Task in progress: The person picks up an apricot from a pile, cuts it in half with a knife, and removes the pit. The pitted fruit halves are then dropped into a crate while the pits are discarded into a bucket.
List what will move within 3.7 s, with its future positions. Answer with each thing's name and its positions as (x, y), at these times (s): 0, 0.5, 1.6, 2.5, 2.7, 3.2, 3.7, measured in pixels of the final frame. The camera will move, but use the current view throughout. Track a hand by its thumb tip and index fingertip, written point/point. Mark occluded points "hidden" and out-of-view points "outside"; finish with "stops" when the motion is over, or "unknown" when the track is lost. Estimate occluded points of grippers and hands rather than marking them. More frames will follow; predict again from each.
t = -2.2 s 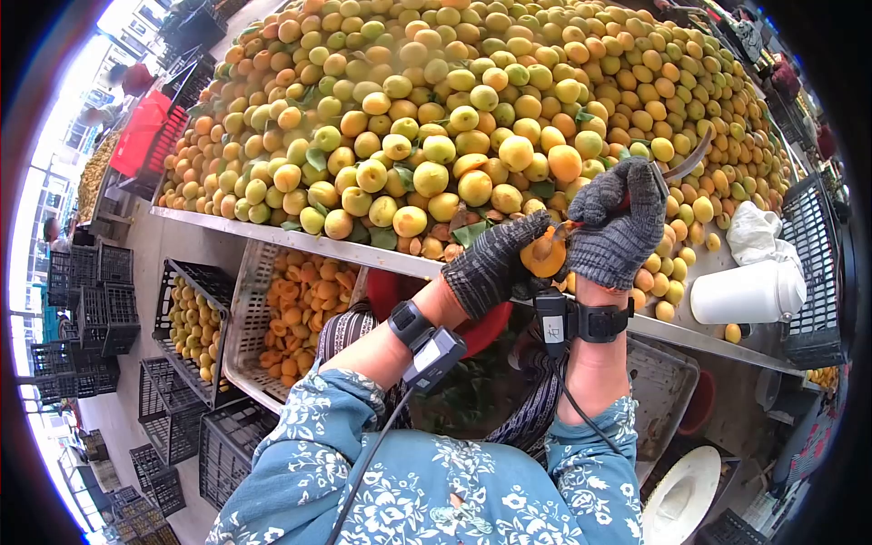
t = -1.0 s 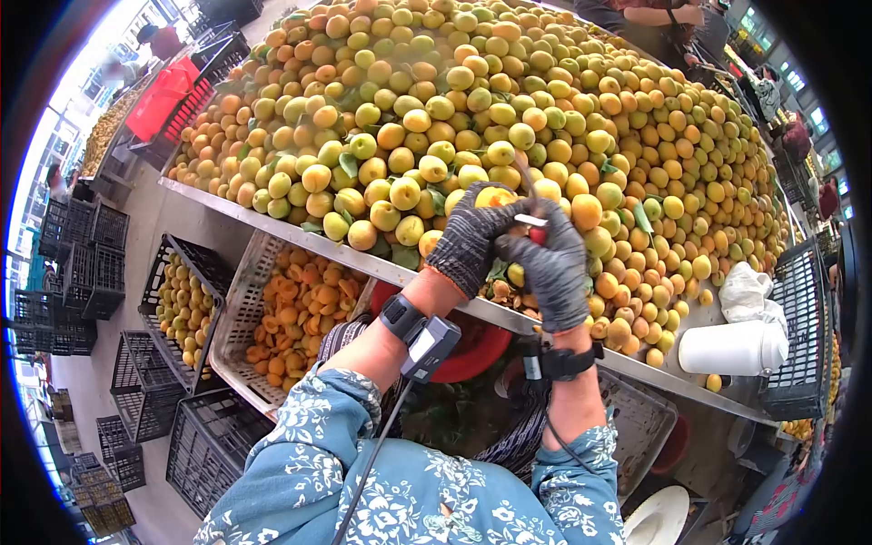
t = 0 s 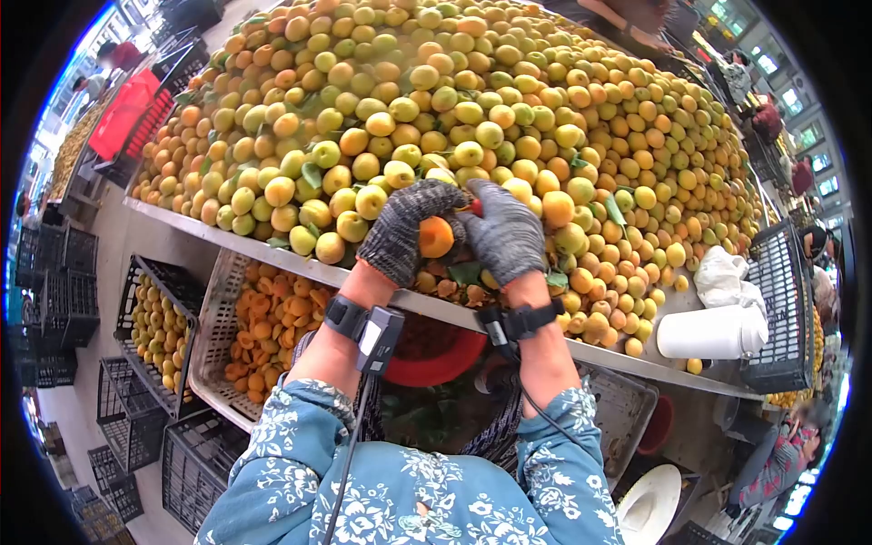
curved knife with red handle: (474, 206) (500, 185) (547, 200) (512, 212) (507, 215) (494, 227) (533, 218)
orange apricot: (557, 208) (557, 208) (478, 216) (473, 232) (470, 236) (467, 240) (468, 226)
left hand: (445, 228)/(462, 204) (451, 189)/(464, 179) (429, 222)/(432, 189) (481, 253)/(476, 208) (477, 252)/(473, 214) (480, 262)/(468, 219) (472, 254)/(467, 209)
right hand: (464, 213)/(476, 186) (469, 209)/(477, 199) (495, 248)/(484, 189) (489, 231)/(490, 220) (485, 235)/(488, 223) (478, 241)/(482, 226) (501, 235)/(493, 222)

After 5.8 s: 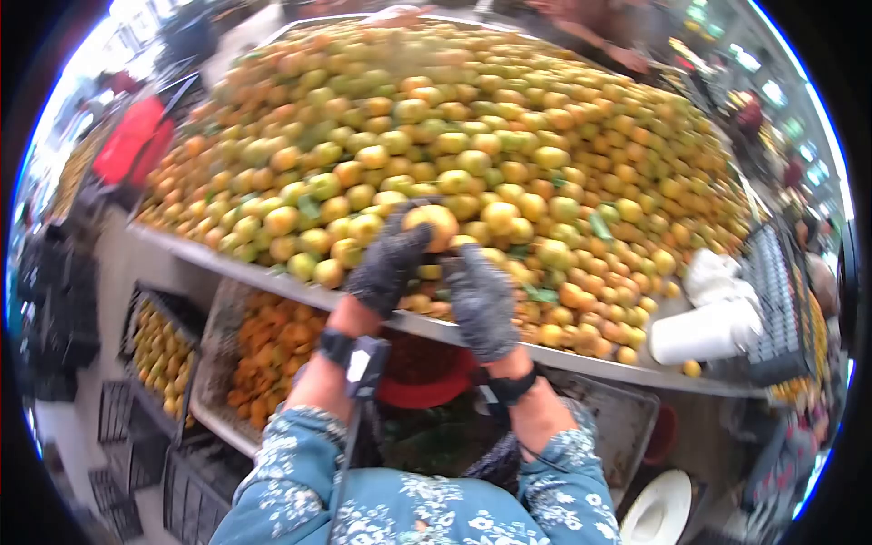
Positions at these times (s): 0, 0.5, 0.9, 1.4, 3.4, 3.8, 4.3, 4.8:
curved knife with red handle: hidden (472, 231) (459, 246) (453, 249) (434, 252) (432, 249) (526, 224) (522, 216)
orange apricot: (431, 228) (430, 219) (435, 222) (441, 229) (423, 229) (421, 227) (476, 223) (468, 223)
left hand: (424, 226)/(431, 204) (398, 214)/(437, 220) (417, 217)/(429, 205) (437, 219)/(441, 208) (409, 223)/(421, 216) (406, 212)/(425, 212) (450, 249)/(451, 240) (431, 244)/(435, 237)
right hand: (448, 262)/(451, 256) (451, 257)/(459, 241) (453, 264)/(462, 260) (450, 268)/(457, 259) (427, 267)/(429, 258) (431, 265)/(422, 262) (505, 229)/(502, 228) (499, 230)/(512, 216)

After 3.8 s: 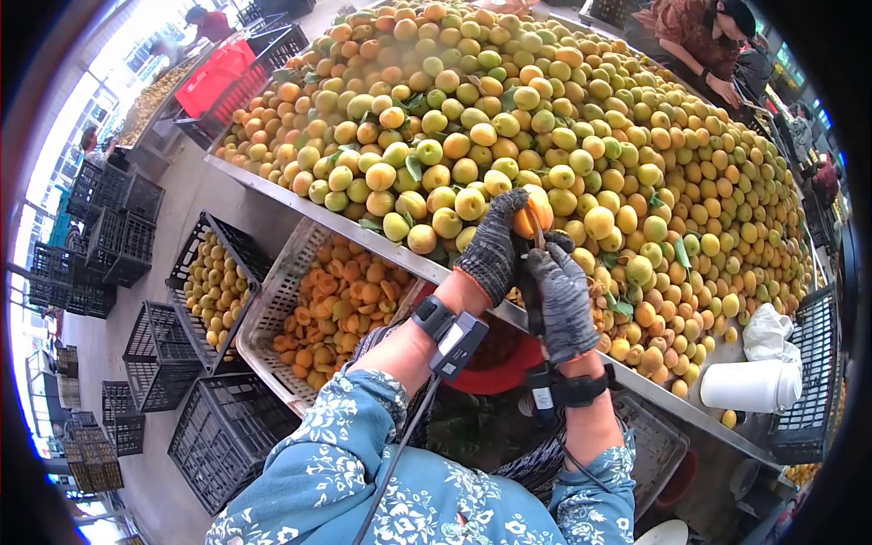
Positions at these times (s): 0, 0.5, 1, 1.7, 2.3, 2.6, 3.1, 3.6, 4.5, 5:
curved knife with red handle: (538, 237) (630, 234) (625, 226) (586, 211) (651, 236) (696, 250) (714, 267) (695, 259) (668, 250) (661, 228)
orange apricot: (531, 213) (585, 221) (576, 219) (573, 214) (556, 241) (572, 265) (592, 298) (587, 297) (584, 296) (574, 273)
left hand: (520, 194)/(537, 199) (557, 241)/(557, 233) (541, 232)/(544, 226) (543, 254)/(554, 225) (560, 234)/(570, 215) (570, 266)/(587, 238) (599, 335)/(615, 274) (598, 326)/(604, 275) (591, 324)/(603, 278) (588, 294)/(587, 257)
right hand: (535, 252)/(526, 248) (611, 234)/(605, 233) (602, 234)/(615, 223) (562, 227)/(581, 209) (615, 239)/(613, 216) (691, 239)/(670, 231) (700, 247)/(685, 246) (673, 240)/(666, 245) (649, 234)/(639, 244) (638, 225)/(632, 230)

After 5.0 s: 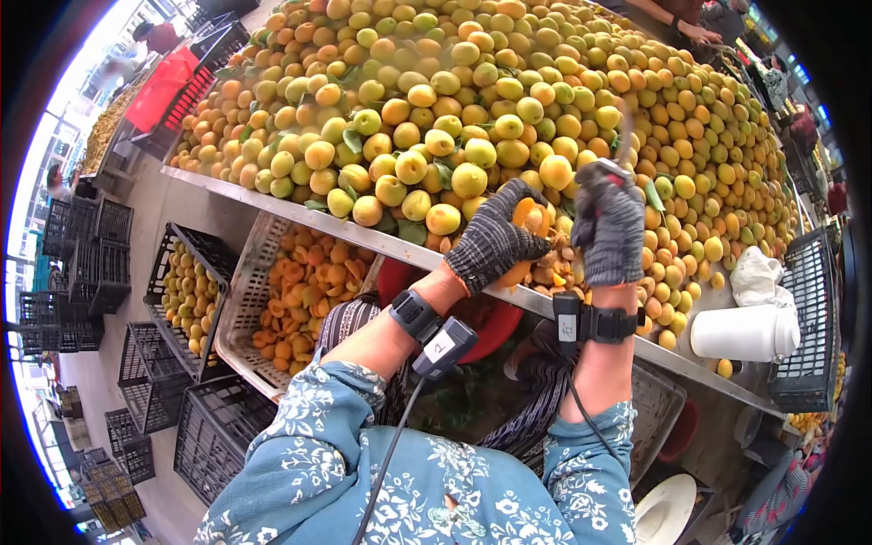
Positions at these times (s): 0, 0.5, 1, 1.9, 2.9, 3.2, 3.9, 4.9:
curved knife with red handle: (620, 165) (588, 183) (565, 162) (548, 168) (510, 178) (503, 182) (523, 182) (508, 182)
orange apricot: (529, 225) (513, 216) (277, 227) hidden hidden hidden hidden hidden
yellow apricot: (556, 172) (556, 172) (553, 170) (478, 154) (490, 191) (490, 191) (489, 183) (485, 196)
left hand: (547, 245)/(541, 206) (530, 235)/(530, 200) (285, 211)/(286, 189) (493, 179)/(487, 127) (510, 217)/(497, 165) (498, 211)/(490, 179) (510, 211)/(494, 165) (486, 199)/(481, 170)
right hand: (592, 163)/(587, 170) (575, 205)/(574, 187) (552, 182)/(571, 153) (538, 181)/(535, 183) (505, 186)/(511, 175) (498, 196)/(508, 184) (541, 178)/(515, 201) (509, 187)/(497, 201)

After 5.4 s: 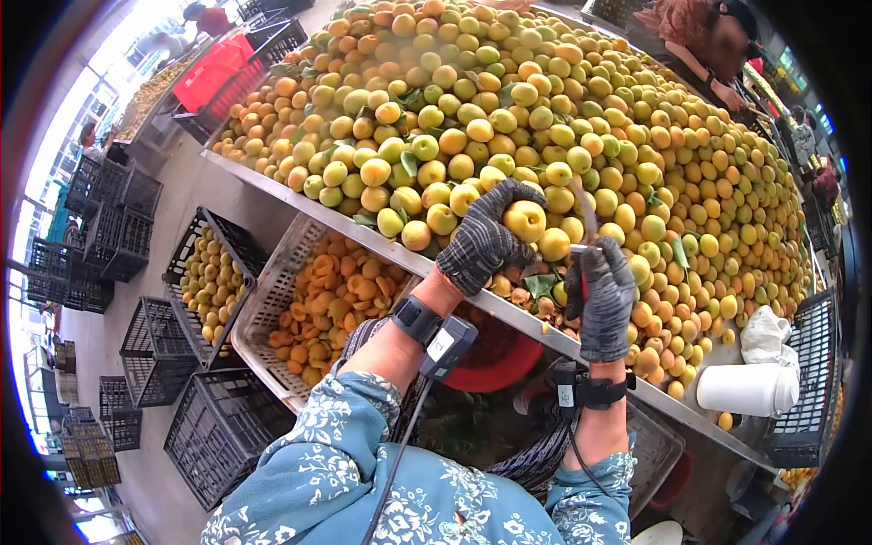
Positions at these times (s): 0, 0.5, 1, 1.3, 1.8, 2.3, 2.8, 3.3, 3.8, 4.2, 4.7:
curved knife with red handle: (590, 238) (567, 255) (570, 259) (575, 244) (554, 243) (546, 243) (553, 241) (566, 231) (556, 238) stops
yellow apricot: (523, 221) (512, 210) (517, 213) (509, 201) (525, 213) (527, 217) (549, 220) (549, 211) (550, 218) (544, 216) (541, 217)
left hand: (539, 260)/(541, 204) (519, 238)/(533, 193) (527, 249)/(540, 198) (529, 226)/(527, 187) (541, 217)/(552, 199) (542, 226)/(546, 203) (554, 218)/(558, 203) (537, 218)/(552, 224) (549, 215)/(554, 210) (552, 213)/(553, 215) (549, 207)/(549, 209)
right hand: (596, 244)/(579, 250) (561, 266)/(562, 259) (570, 270)/(559, 277) (570, 254)/(563, 258) (548, 254)/(549, 248) (540, 254)/(544, 234) (548, 253)/(555, 249) (562, 246)/(568, 230) (552, 252)/(557, 249) (549, 248)/(548, 245) (550, 246)/(554, 239)

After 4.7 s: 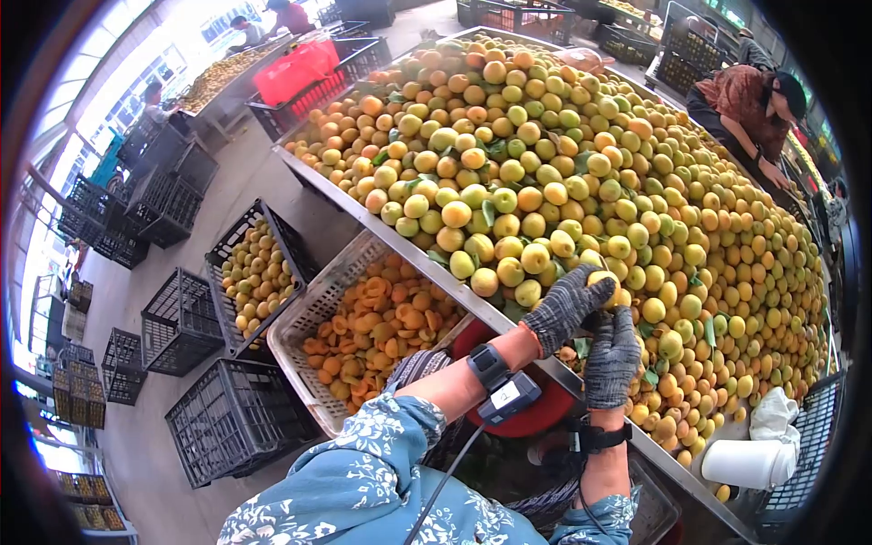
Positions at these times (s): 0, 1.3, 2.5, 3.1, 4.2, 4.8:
curved knife with red handle: (612, 305) (595, 309) (685, 331) (722, 333) (722, 347) (708, 332)
yellow apricot: (604, 287) (593, 290) (635, 321) (615, 348) (639, 364) (627, 365)
left hand: (612, 281)/(610, 281) (591, 271)/(602, 281) (623, 316)/(634, 300) (625, 351)/(638, 331) (644, 396)/(656, 362) (628, 396)/(641, 356)
right hand: (606, 314)/(609, 308) (590, 316)/(582, 313) (667, 331)/(658, 316) (705, 321)/(694, 315) (701, 326)/(696, 323) (699, 317)/(682, 323)

